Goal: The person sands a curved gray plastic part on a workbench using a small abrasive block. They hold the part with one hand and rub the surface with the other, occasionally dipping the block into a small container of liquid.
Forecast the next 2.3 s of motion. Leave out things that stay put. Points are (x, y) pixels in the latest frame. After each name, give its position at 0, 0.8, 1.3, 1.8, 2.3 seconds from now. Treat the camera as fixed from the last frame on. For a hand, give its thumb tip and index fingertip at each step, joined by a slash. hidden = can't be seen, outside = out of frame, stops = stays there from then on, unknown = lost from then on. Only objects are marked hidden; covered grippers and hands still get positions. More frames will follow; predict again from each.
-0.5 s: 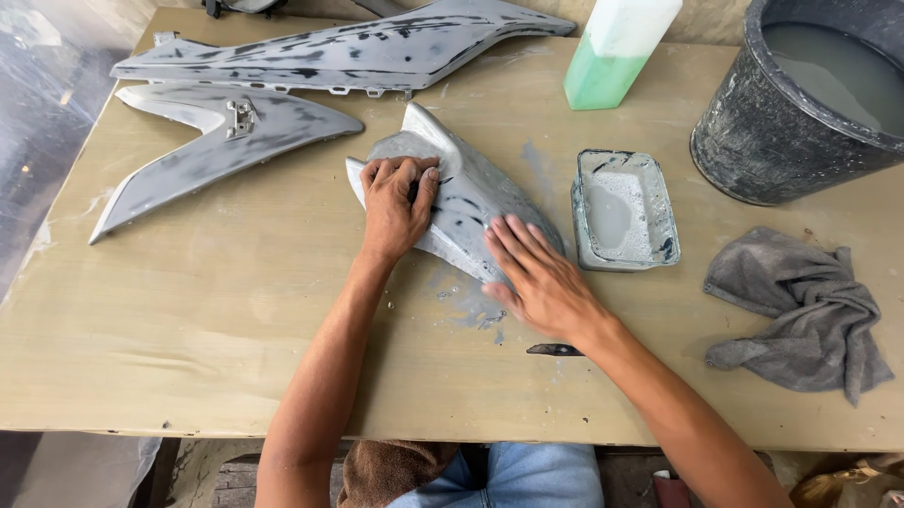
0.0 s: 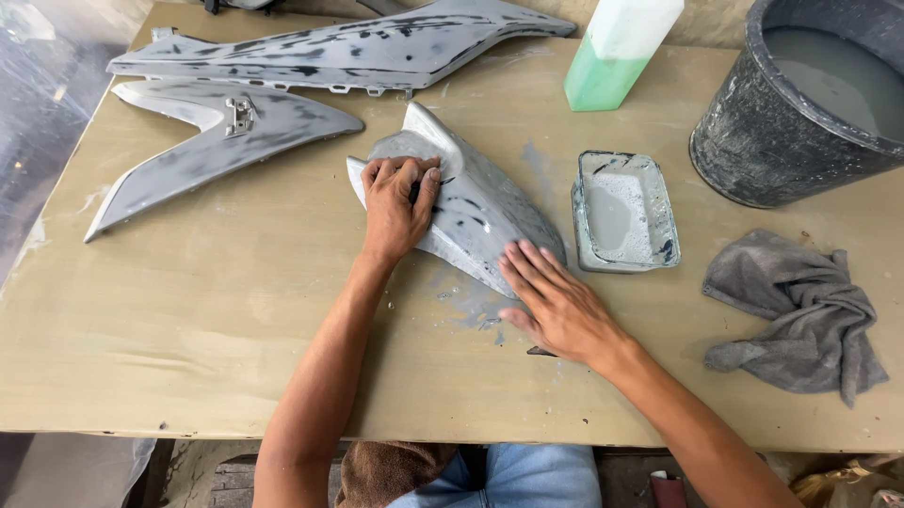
right hand: (501, 313)/(499, 260) (451, 286)/(449, 232) (496, 330)/(498, 276) (505, 317)/(503, 266) (479, 280)/(487, 224)

